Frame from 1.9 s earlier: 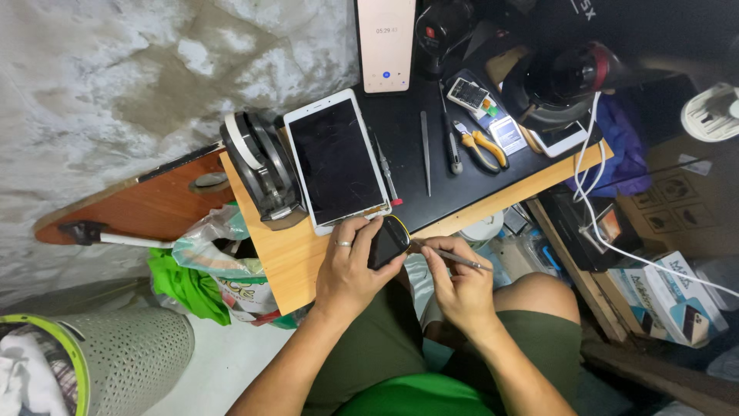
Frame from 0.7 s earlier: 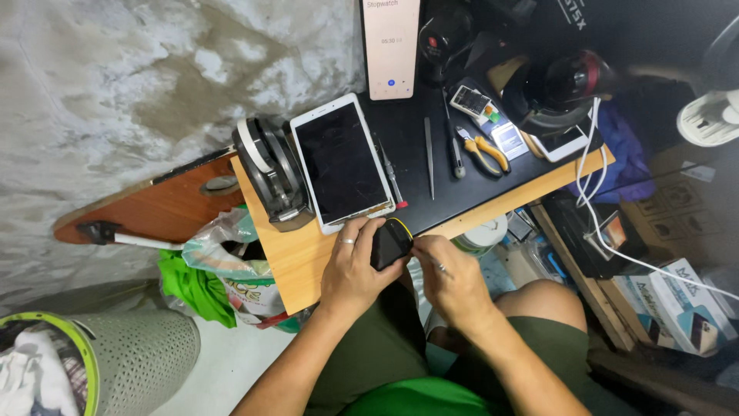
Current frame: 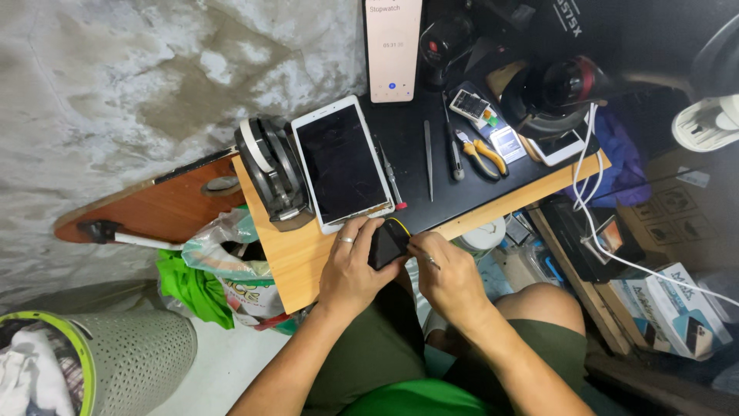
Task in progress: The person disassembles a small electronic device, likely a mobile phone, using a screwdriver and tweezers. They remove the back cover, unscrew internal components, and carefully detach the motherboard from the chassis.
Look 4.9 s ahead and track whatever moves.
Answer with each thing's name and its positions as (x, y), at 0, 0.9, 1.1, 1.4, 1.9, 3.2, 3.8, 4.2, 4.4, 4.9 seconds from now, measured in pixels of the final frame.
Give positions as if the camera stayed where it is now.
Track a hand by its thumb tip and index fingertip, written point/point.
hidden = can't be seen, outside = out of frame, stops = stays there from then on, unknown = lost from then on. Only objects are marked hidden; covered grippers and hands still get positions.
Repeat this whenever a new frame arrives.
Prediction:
black phone body with exposed circuit board: (387, 244) (380, 252) (380, 254) (383, 254) (385, 253) (378, 260) (379, 268) (360, 266) stops
yellow plastic phone frame: (401, 226) (397, 238) (397, 240) (401, 242) (401, 237) (397, 254) (396, 260) (370, 265) (366, 262) (364, 261)
metal pry tool: (426, 257) (458, 254) (462, 251) (451, 266) (440, 250) (452, 246) (430, 258) (413, 285) (406, 294) (407, 292)
left hand: (401, 259)/(379, 219) (397, 264)/(377, 223) (396, 266)/(378, 225) (398, 267)/(383, 225) (400, 266)/(385, 225) (387, 276)/(381, 237) (377, 291)/(374, 241) (366, 294)/(333, 248) (375, 302)/(339, 236) (372, 300)/(344, 220)
right hand: (419, 252)/(416, 244) (428, 257)/(424, 247) (432, 255)/(426, 246) (431, 258)/(432, 252) (420, 249)/(419, 243) (436, 255)/(429, 250) (400, 286)/(394, 265) (380, 309)/(380, 287) stops

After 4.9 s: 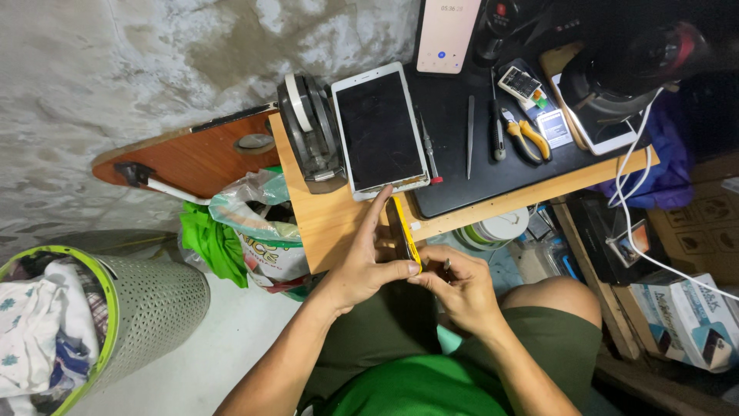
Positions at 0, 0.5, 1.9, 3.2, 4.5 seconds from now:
black phone body with exposed circuit board: (398, 231) (389, 215) (391, 223) (389, 224) (376, 226)
yellow plastic phone frame: (406, 231) (402, 213) (401, 210) (399, 204) (388, 211)
metal pry tool: (446, 267) (447, 239) (440, 281) (420, 235) (422, 241)
left hand: (413, 270)/(391, 188) (411, 247)/(387, 176) (413, 251)/(383, 184) (410, 244)/(387, 184) (380, 237)/(365, 177)
right hand: (416, 276)/(417, 260) (417, 264)/(416, 229) (416, 246)/(417, 235) (412, 223)/(415, 212) (415, 240)/(412, 221)

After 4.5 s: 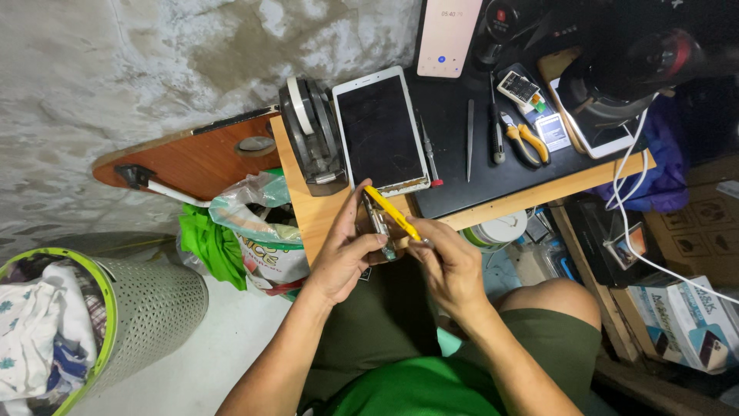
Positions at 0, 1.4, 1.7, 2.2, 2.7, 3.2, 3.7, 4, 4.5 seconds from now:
black phone body with exposed circuit board: (379, 228) (334, 216) (329, 213) (322, 210) (319, 212) (320, 213) (323, 215) (324, 216) (329, 219)
yellow plastic phone frame: (391, 213) (423, 211) (370, 234) (339, 231) stops
metal pry tool: (425, 243) (485, 210) (417, 215) (405, 248) (396, 252) (413, 244) (415, 239) (397, 250) (416, 233)
left hand: (382, 238)/(368, 179) (309, 199)/(336, 172) (297, 200)/(324, 172) (289, 198)/(314, 168) (285, 200)/(313, 170) (285, 201)/(314, 171) (290, 204)/(319, 173) (290, 204)/(319, 173) (299, 205)/(328, 176)
right hand: (418, 242)/(414, 223) (464, 209)/(452, 212) (400, 234)/(396, 227) (403, 247)/(407, 214) (394, 251)/(400, 214) (402, 251)/(403, 217) (406, 238)/(406, 223) (403, 229)/(401, 225) (406, 216)/(409, 213)

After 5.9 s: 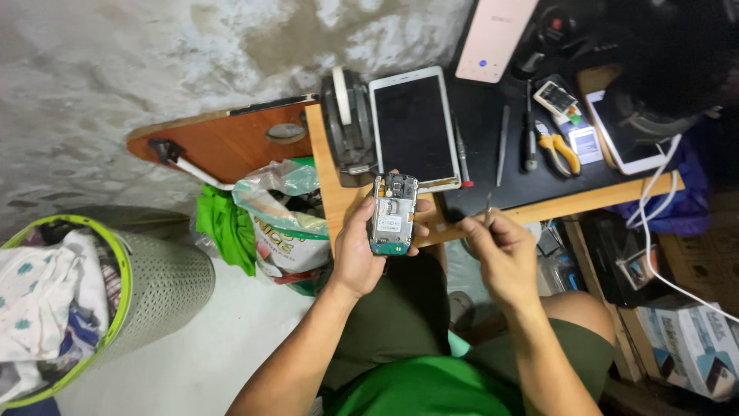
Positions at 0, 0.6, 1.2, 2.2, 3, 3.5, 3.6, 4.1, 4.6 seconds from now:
black phone body with exposed circuit board: (394, 214) (421, 228) (429, 227) (426, 215) (433, 213) (442, 216) (443, 217) stops
metal pry tool: (487, 214) (454, 247) (474, 233) (478, 295) (518, 298) (516, 304) (515, 300) (494, 326) (489, 318)
left hand: (367, 196)/(403, 177) (397, 211)/(425, 182) (406, 205)/(436, 181) (402, 190)/(427, 167) (400, 185)/(428, 164) (413, 188)/(440, 168) (414, 188)/(441, 170) (413, 191)/(442, 174) (412, 197)/(449, 186)
right hand: (466, 222)/(461, 225) (441, 246)/(443, 230) (446, 241)/(453, 237) (471, 295)/(475, 251) (488, 286)/(479, 275) (481, 286)/(484, 274) (483, 286)/(480, 274) (472, 284)/(475, 278) (470, 282)/(474, 278)

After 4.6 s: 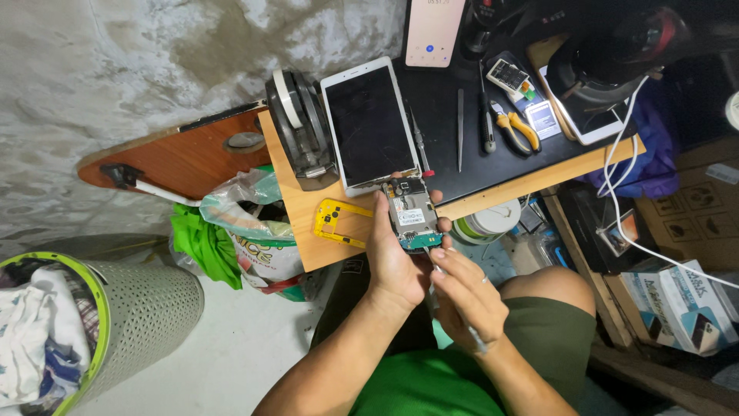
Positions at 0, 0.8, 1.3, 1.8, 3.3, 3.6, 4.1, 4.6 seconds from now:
black phone body with exposed circuit board: (412, 214) (406, 215) (405, 216) (417, 234) (430, 247) (424, 248) (420, 248) (420, 243)
metal pry tool: (460, 309) (433, 282) (487, 305) (523, 247) (517, 261) (518, 238) (505, 227) (524, 232)
left hand: (376, 194)/(412, 178) (361, 197)/(394, 171) (363, 193)/(409, 171) (381, 206)/(426, 189) (400, 224)/(438, 207) (389, 218)/(432, 202) (389, 214)/(432, 205) (387, 211)/(429, 200)
right hand: (439, 273)/(440, 269) (431, 282)/(430, 273) (454, 287)/(455, 274) (497, 232)/(493, 228) (486, 235)/(484, 234) (504, 226)/(490, 222) (505, 219)/(487, 224) (512, 222)/(498, 218)

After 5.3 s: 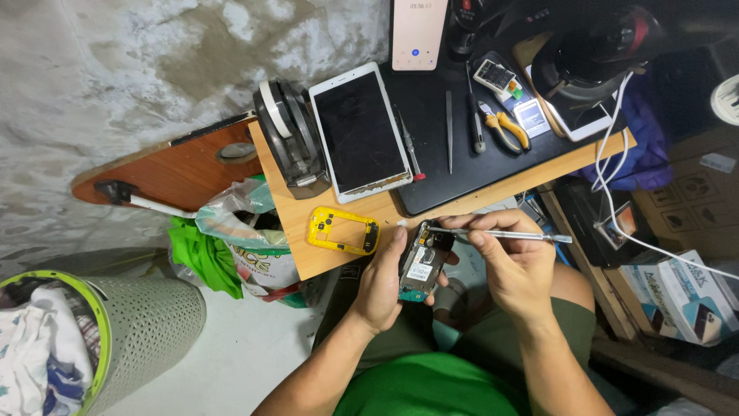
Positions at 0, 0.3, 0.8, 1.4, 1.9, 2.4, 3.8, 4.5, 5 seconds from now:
black phone body with exposed circuit board: (424, 262) (424, 262) (425, 266) (428, 267) (429, 265) (431, 262) (438, 246) (437, 265) (424, 256)
metal pry tool: (499, 233) (498, 241) (509, 239) (507, 248) (491, 280) (497, 264) (466, 330) (510, 263) (523, 281)
left hand: (397, 229)/(441, 235) (397, 228)/(441, 234) (403, 236)/(445, 243) (407, 236)/(448, 247) (407, 233)/(443, 218) (415, 239)/(447, 223) (411, 231)/(443, 210) (413, 234)/(448, 214) (395, 225)/(435, 207)
right hand: (474, 234)/(477, 227) (471, 243)/(474, 234) (483, 236)/(485, 230) (474, 243)/(479, 236) (460, 270)/(463, 260) (472, 262)/(473, 254) (438, 278)/(451, 281) (480, 252)/(487, 245) (493, 273)/(496, 269)

